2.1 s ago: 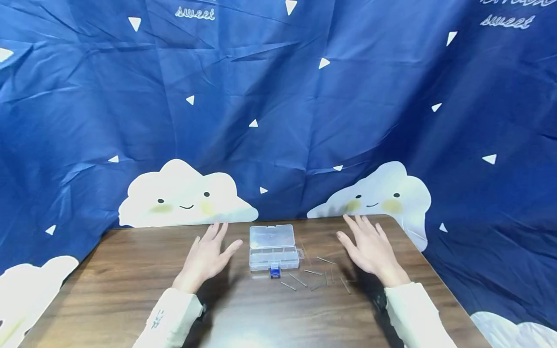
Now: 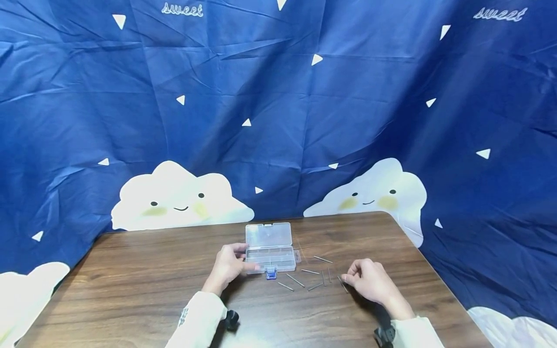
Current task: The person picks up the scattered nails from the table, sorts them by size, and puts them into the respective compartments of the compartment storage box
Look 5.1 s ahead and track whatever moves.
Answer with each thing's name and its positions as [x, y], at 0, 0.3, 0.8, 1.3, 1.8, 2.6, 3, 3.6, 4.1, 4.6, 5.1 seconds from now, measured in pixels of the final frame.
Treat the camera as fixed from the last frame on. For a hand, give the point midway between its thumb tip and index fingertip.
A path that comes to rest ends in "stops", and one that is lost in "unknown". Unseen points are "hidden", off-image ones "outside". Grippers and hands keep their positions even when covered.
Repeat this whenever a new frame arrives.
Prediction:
silver metal nail: [342, 283] [342, 283] [340, 282] [341, 281] [338, 272] [333, 267] [326, 262] [311, 257] [301, 254] [290, 256] [285, 259]
right hand: [353, 277] [352, 284] [351, 289] [353, 289] [352, 281] [346, 270] [340, 265] [324, 257] [315, 254] [305, 255] [302, 254]

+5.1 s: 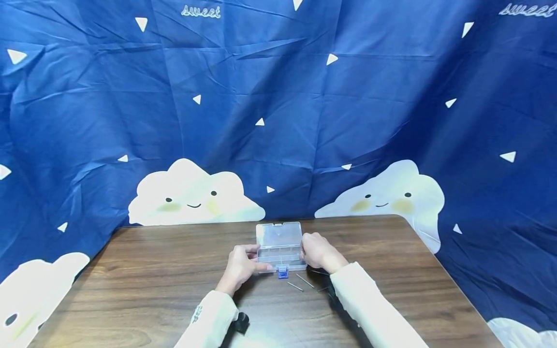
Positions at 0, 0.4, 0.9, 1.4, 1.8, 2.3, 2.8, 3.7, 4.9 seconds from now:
silver metal nail: [320, 273] [320, 273] [320, 273] [320, 273] [320, 273] [319, 272] [318, 272] [313, 261] [295, 259]
right hand: [312, 255] [311, 256] [311, 256] [322, 263] [330, 271] [333, 274] [336, 277] [330, 259] [311, 254]

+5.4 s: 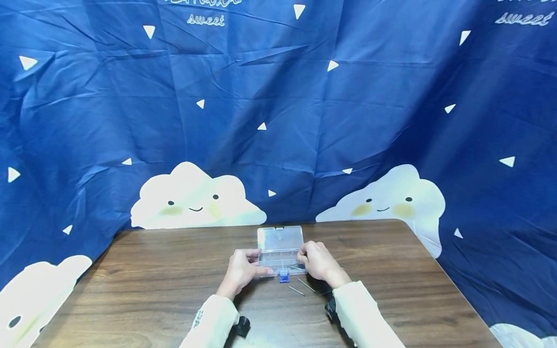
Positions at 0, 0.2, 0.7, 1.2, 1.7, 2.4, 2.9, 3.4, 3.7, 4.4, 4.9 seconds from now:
silver metal nail: [307, 285] [307, 285] [307, 285] [307, 285] [307, 285] [305, 283] [308, 282] [300, 267] [296, 262] [290, 255] [286, 253]
right hand: [306, 259] [306, 258] [309, 258] [319, 267] [319, 281] [320, 287] [323, 282] [316, 268] [313, 263] [305, 252] [301, 248]

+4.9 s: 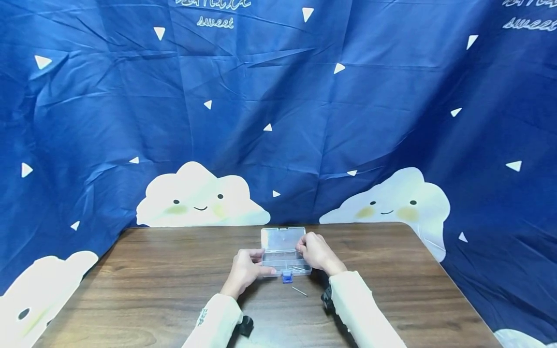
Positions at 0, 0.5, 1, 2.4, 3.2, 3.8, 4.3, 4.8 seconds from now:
silver metal nail: hidden hidden hidden hidden [337, 283] [336, 282] [334, 269] [326, 265]
right hand: [305, 249] [302, 250] [303, 250] [333, 272] [346, 293] [352, 288] [346, 272] [338, 266]

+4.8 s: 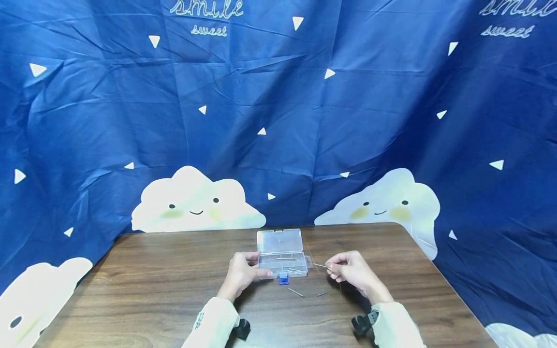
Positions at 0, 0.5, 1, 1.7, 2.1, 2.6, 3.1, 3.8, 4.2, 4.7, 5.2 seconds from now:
silver metal nail: [321, 266] [308, 264] [296, 262] [293, 267] [293, 270] [293, 270] [293, 270] hidden hidden hidden hidden
silver metal nail: [332, 267] [332, 267] [332, 267] [332, 267] [332, 267] [332, 267] [332, 267] [331, 266] [332, 262] [320, 256] [311, 257]
right hand: [333, 266] [321, 262] [311, 260] [306, 262] [310, 259] [334, 259] [343, 267] [351, 271] [350, 266] [333, 258] [324, 255]

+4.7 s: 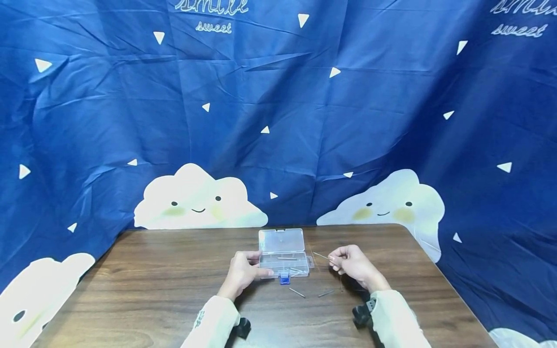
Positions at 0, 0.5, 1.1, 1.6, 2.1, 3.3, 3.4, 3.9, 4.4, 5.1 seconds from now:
silver metal nail: [322, 256] [313, 257] [301, 255] [291, 254] [286, 255] [287, 260] stops
silver metal nail: [297, 292] [297, 292] [297, 292] [297, 292] [297, 292] [297, 292] [297, 292] [297, 292] [296, 292] [299, 280]
right hand: [335, 259] [326, 256] [315, 255] [305, 254] [301, 253] [313, 264] [314, 268] [309, 288] [309, 296] [312, 285]

